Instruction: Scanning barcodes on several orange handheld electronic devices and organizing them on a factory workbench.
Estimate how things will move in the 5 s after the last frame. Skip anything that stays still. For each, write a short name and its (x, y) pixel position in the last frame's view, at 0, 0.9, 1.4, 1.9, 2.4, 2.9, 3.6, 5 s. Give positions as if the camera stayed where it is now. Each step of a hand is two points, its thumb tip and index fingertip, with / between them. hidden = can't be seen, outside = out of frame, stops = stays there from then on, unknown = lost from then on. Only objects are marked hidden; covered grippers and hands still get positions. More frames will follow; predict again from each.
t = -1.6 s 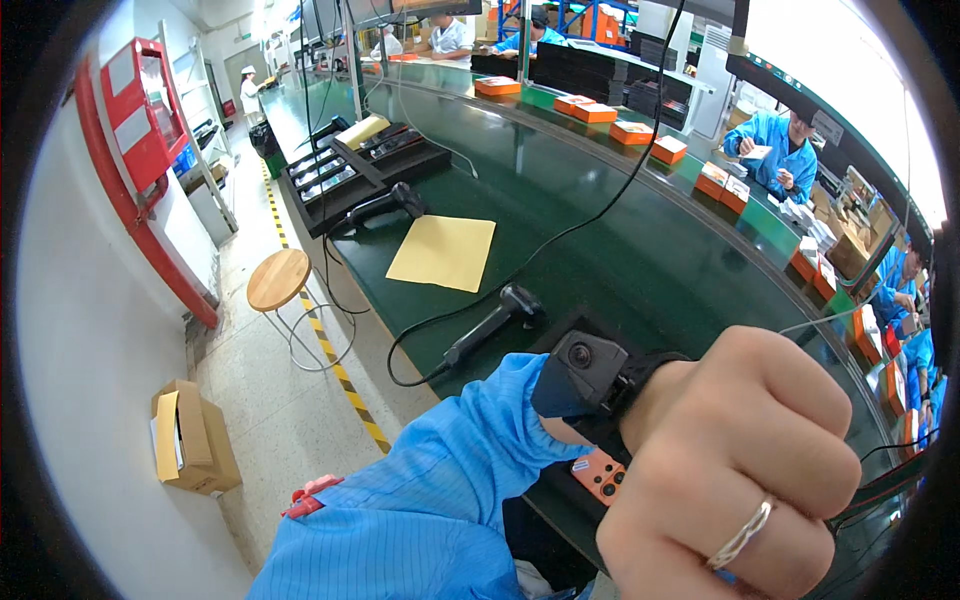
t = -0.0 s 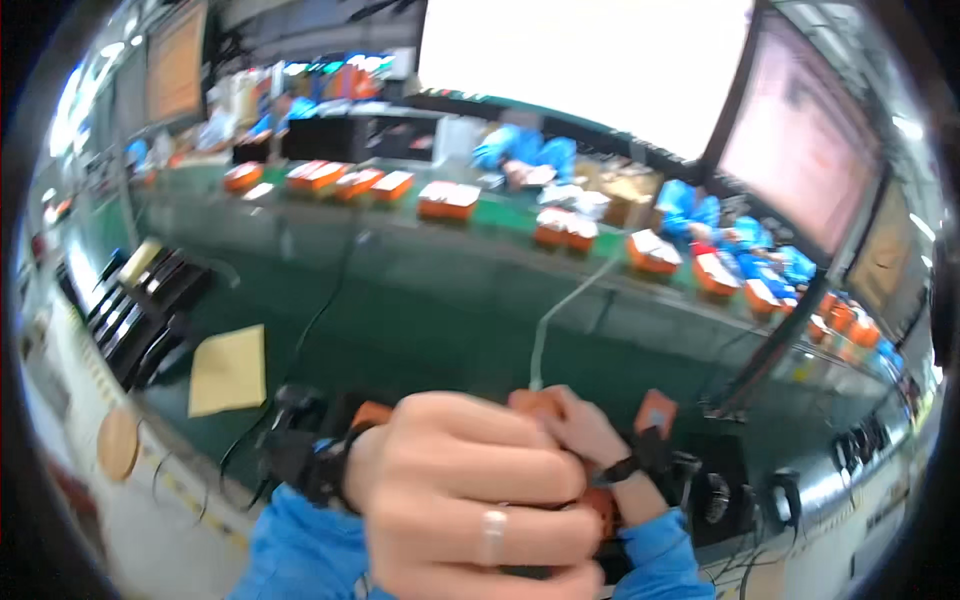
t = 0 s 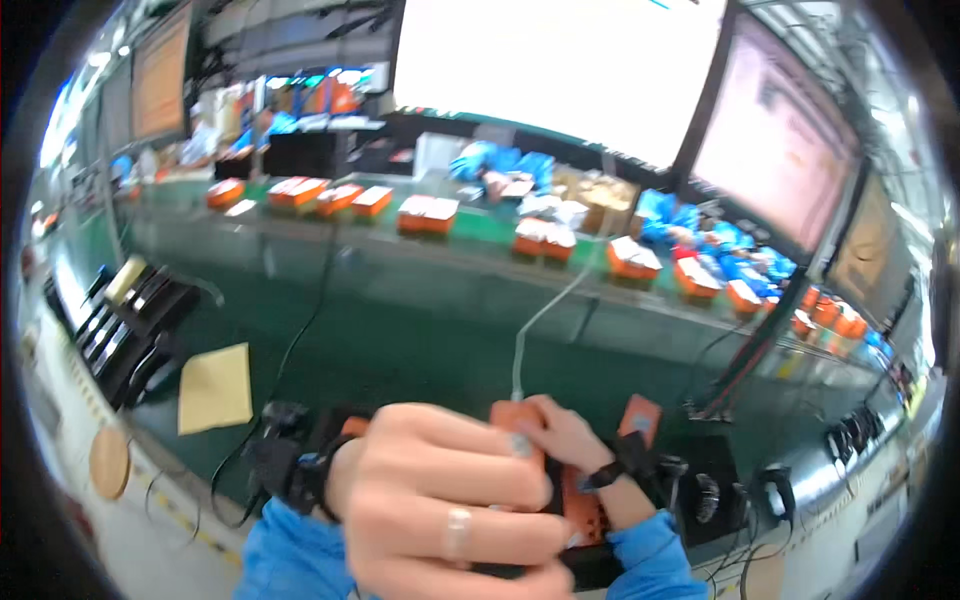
orange smartphone: (518, 432) (521, 452) (525, 454) (526, 453) (527, 455) (531, 448) hidden (524, 455)
left hand: (550, 554)/(517, 562) outside outside outside outside (491, 592)/(447, 588) (424, 568)/(412, 546) outside

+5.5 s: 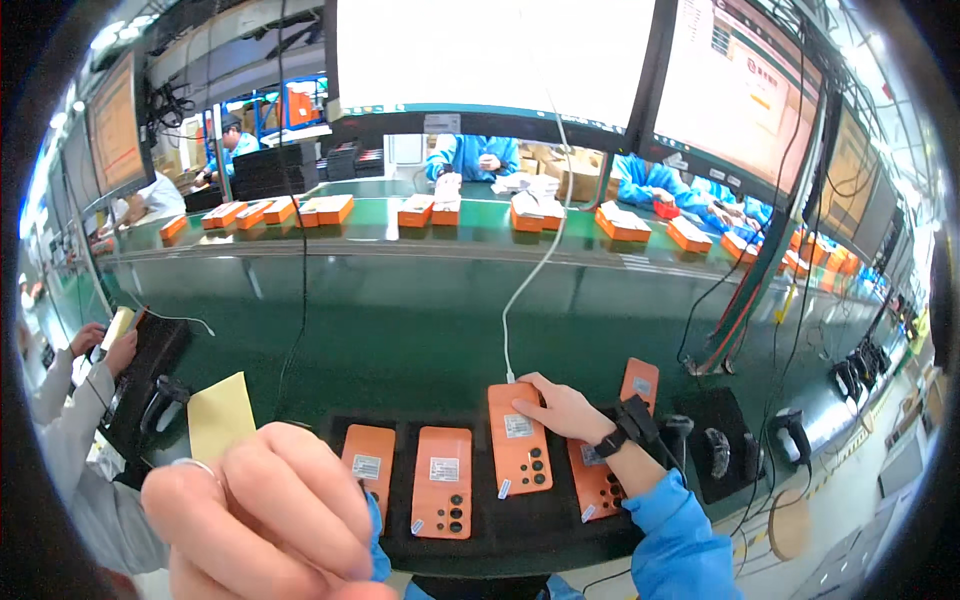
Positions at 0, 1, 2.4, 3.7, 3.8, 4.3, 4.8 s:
orange smartphone: (519, 438) (519, 438) (512, 404) hidden hidden hidden hidden
left hand: (323, 596)/(271, 592) outside outside outside outside outside outside/(469, 529)
right hand: (514, 402)/(521, 382) (519, 402)/(527, 381) (515, 370)/(514, 383) (527, 372)/(533, 384) (531, 366)/(535, 379) (530, 376)/(537, 384) (529, 381)/(535, 380)

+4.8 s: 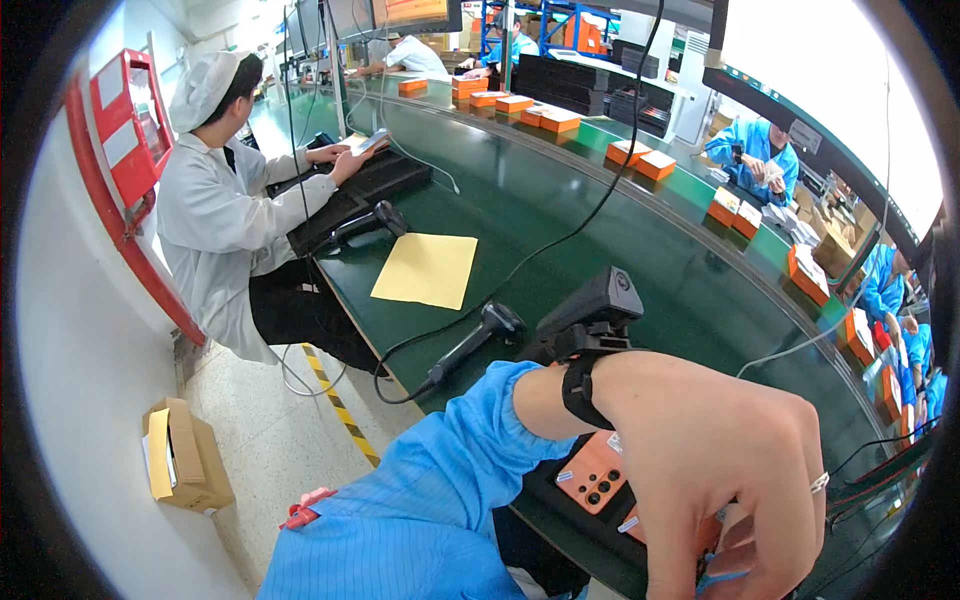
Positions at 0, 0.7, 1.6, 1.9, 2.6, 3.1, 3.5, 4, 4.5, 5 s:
black barcode scanner: (482, 334) (482, 334) (477, 318) (476, 317) (641, 458) (711, 511) (682, 475) (451, 347) (495, 329) (495, 332)
orange smartphone: (718, 517) (718, 517) (718, 517) (718, 517) (718, 517) (718, 517) (718, 517) (732, 525) (739, 533) (729, 501)
white charging cable: (807, 342) (807, 342) (842, 351) (864, 386) (852, 470) (853, 488) (869, 462) (888, 494) (869, 486) (826, 395)
left hand: outside/(712, 518) outside (608, 373)/(587, 349) (511, 313)/(500, 274) (655, 409)/(638, 451) (723, 482)/(708, 465) (700, 460)/(690, 412) (474, 343)/(476, 299) (501, 329)/(487, 276) (559, 370)/(570, 346)
right hand: (713, 404)/(716, 406) (709, 404)/(711, 412) (706, 377)/(705, 377) (750, 369)/(744, 371) (747, 435)/(749, 432) (746, 435)/(751, 436) (755, 442)/(759, 442) (793, 459)/(786, 466) (799, 487)/(796, 493) (776, 428)/(769, 436)

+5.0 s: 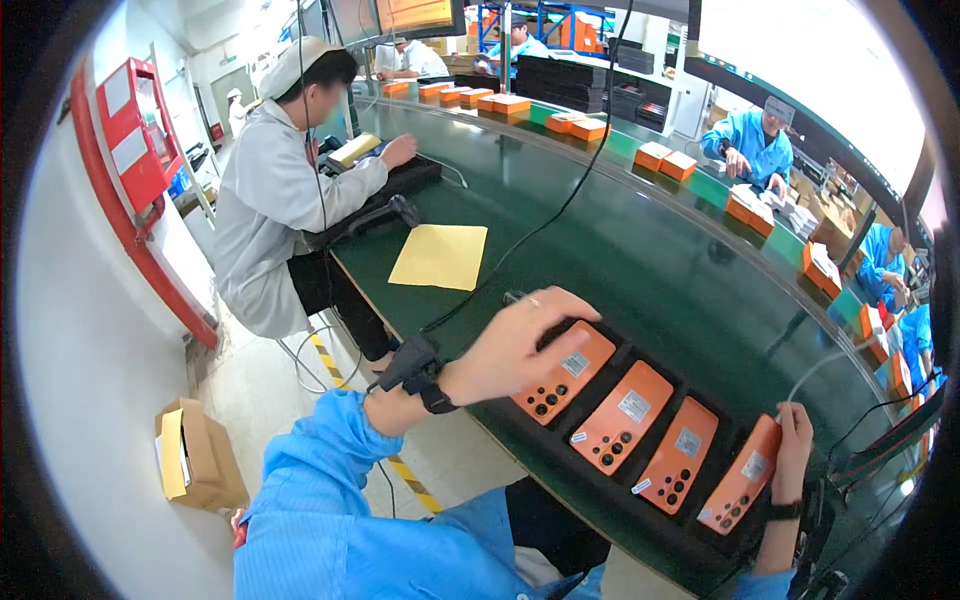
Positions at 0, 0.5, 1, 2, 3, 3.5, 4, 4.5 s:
orange smartphone: (744, 475) (753, 418) (758, 428) hidden hidden hidden hidden hidden
white charging cable: (833, 357) (817, 334) (825, 337) hidden (841, 312) stops
left hand: (582, 339)/(592, 317) (761, 590)/(771, 566) (673, 561)/(662, 549) (665, 552)/(707, 512) (672, 554)/(729, 502) (662, 565)/(695, 492) (665, 560)/(706, 488) (681, 565)/(731, 503)
right hand: (786, 406)/(780, 414) (766, 397)/(774, 390) (774, 396)/(785, 391) (703, 398)/(695, 392) unknown

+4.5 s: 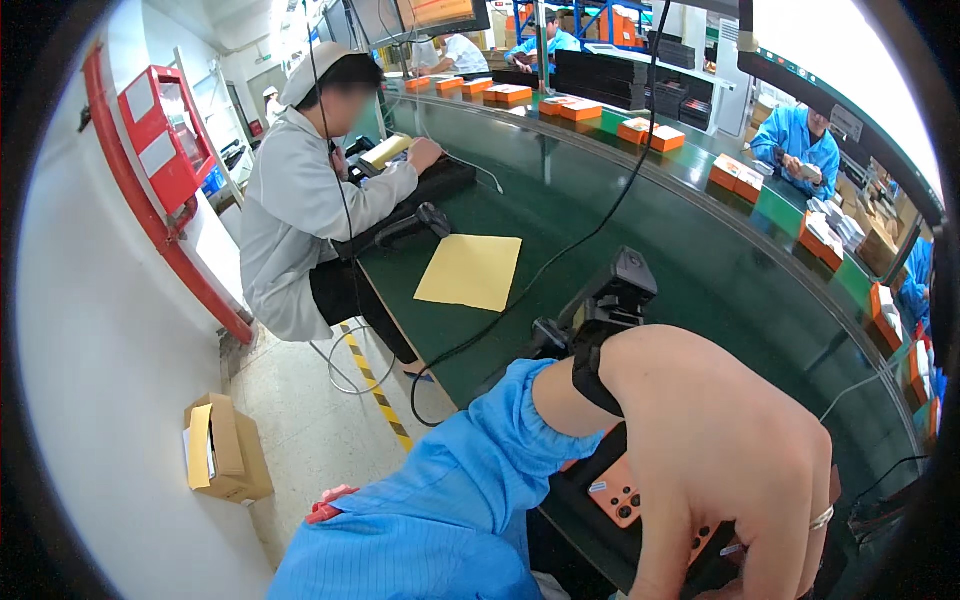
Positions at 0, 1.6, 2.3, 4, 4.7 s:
left hand: outside outside/(723, 589) outside/(564, 560) outside (709, 589)/(713, 570)
right hand: (713, 456)/(718, 436) (700, 446)/(703, 433) (695, 444)/(698, 428) (702, 448)/(705, 434) (701, 446)/(707, 427)

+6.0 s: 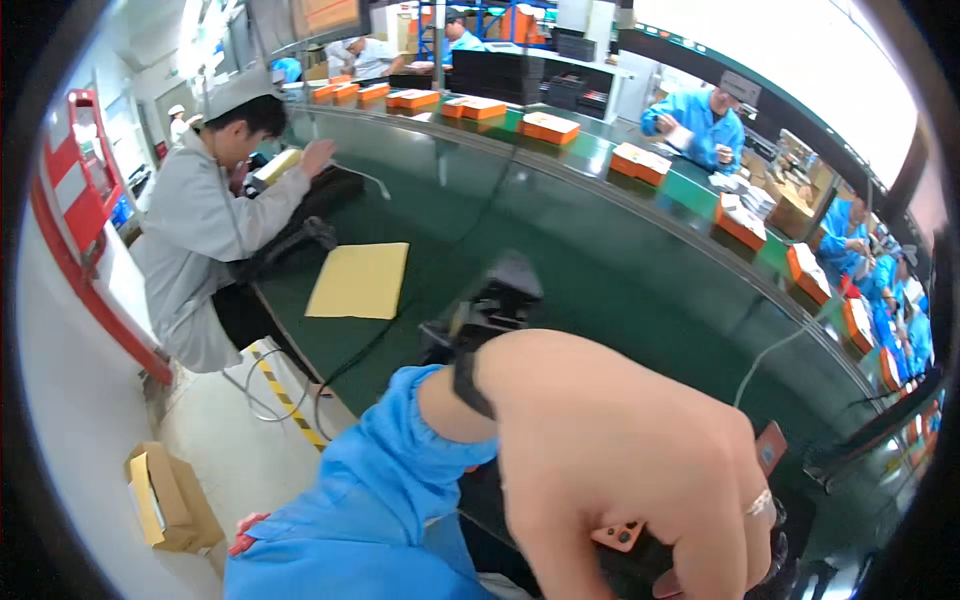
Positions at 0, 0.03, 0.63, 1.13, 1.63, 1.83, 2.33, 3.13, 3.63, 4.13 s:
white charging cable: (780, 342) (780, 342) (780, 342) (780, 342) (780, 342) (780, 342) (780, 342) (780, 342) (838, 304) (831, 314)
left hand: outside outside outside (782, 589)/(769, 599) outside outside outside (699, 593)/(733, 573) (686, 543)/(704, 564) (639, 588)/outside
right hand: (634, 433)/(636, 414) (632, 432)/(634, 413) (642, 431)/(642, 415) (639, 425)/(638, 411) (629, 430)/(629, 415) (630, 428)/(630, 413) (631, 431)/(632, 416) (644, 428)/(643, 415) (724, 396)/(728, 411) (731, 387)/(732, 397)

